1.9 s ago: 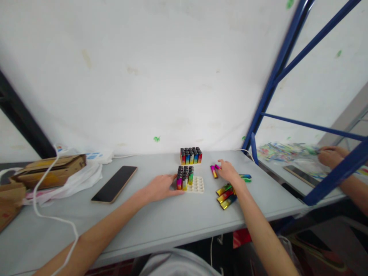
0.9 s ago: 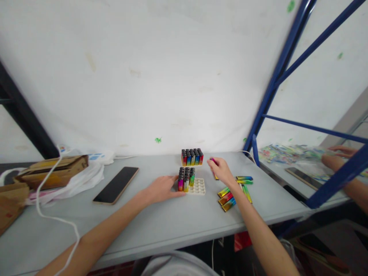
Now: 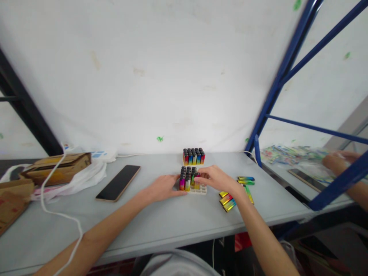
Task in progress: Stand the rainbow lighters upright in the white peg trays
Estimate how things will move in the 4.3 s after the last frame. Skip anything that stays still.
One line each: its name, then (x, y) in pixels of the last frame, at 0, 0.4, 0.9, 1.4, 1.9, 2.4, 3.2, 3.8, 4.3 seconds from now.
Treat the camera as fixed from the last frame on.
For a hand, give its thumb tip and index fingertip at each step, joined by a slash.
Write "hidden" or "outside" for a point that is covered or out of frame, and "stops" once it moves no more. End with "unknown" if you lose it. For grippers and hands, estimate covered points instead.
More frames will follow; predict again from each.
pink and gold lighter: (217, 174) (217, 174) (217, 174) (217, 170) (216, 155) (210, 166) (194, 183) stops
right hand: (195, 178)/(199, 183) (194, 183)/(199, 187) (215, 168)/(215, 171) (217, 171)/(213, 165) (209, 154)/(207, 158) (202, 162)/(208, 172) (193, 184)/(199, 189) (193, 187)/(198, 188) (194, 190)/(203, 193)

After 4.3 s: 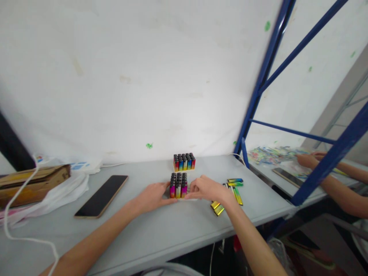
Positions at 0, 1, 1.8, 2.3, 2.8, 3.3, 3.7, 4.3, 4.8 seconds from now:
blue and gold lighter: (235, 180) (228, 173) (218, 174) (210, 164) (199, 165) (198, 173) (198, 175) (191, 171) (190, 178)
red and gold lighter: (216, 205) (209, 190) (202, 189) stops
blue and gold lighter: (220, 210) (213, 198) (209, 197) stops
right hand: (185, 197)/(194, 199) (210, 182)/(210, 174) (220, 172)/(219, 172) (206, 162)/(207, 162) (195, 163)/(194, 171) (197, 168)/(199, 178) (197, 169)/(199, 180) (191, 171)/(189, 172) (191, 177)/(189, 174)

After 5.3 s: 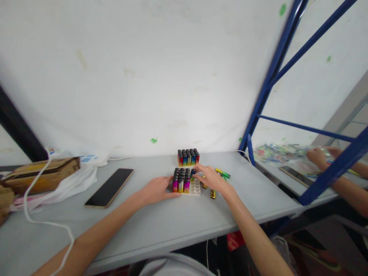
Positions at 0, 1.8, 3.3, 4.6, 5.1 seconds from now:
red and gold lighter: (206, 185) (206, 185) (206, 185) (206, 166) (206, 161)

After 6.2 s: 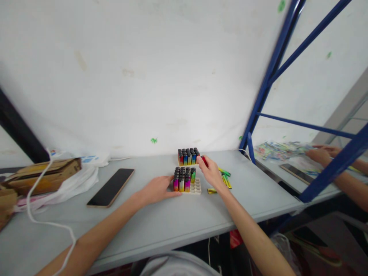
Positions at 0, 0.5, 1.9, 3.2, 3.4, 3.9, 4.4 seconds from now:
red and gold lighter: (204, 160) (200, 172) (193, 179) stops
blue and gold lighter: (213, 191) (213, 191) (213, 187) (205, 160) (204, 163) (203, 163) (197, 169)
right hand: (198, 158)/(200, 166) (195, 168)/(201, 175) (219, 191)/(218, 186) (199, 157)/(202, 166) (198, 158)/(202, 169) (197, 159)/(198, 166) (195, 166)/(195, 165)

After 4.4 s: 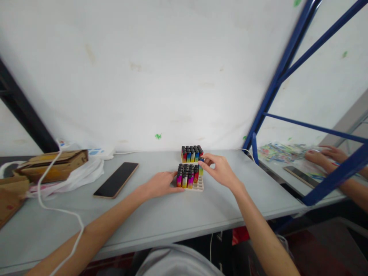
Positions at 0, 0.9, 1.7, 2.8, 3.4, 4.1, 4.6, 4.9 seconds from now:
blue and gold lighter: (201, 166) (197, 179) (196, 178) (197, 179) (197, 179) (197, 179) hidden hidden
green and gold lighter: (229, 171) (229, 171) (229, 171) (224, 157) (216, 155) (209, 157) (200, 179) (197, 181)
right hand: (199, 163)/(199, 162) (198, 179)/(198, 178) (197, 182)/(203, 184) (223, 157)/(224, 154) (211, 150)/(209, 154) (203, 155)/(202, 163) (198, 176)/(204, 182) (198, 183)/(203, 190)

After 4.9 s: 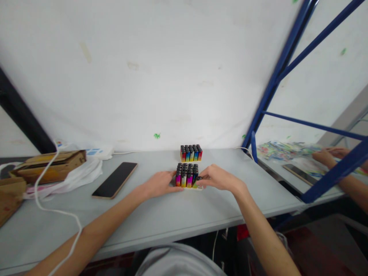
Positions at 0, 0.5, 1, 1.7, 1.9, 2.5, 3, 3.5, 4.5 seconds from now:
silver and gold lighter: (223, 176) (223, 176) (222, 174) (211, 154) (207, 158) (204, 157) (200, 170) (201, 173) (200, 175)
silver and gold lighter: (217, 173) (217, 173) (217, 173) (217, 173) hidden hidden hidden hidden (214, 163)
right hand: (197, 182)/(202, 189) (216, 171)/(216, 173) (220, 171)/(220, 169) (208, 153)/(207, 160) (202, 155)/(208, 166) (200, 157)/(202, 164) (199, 168)/(200, 173) (199, 172)/(204, 178) (210, 165)/(210, 166)

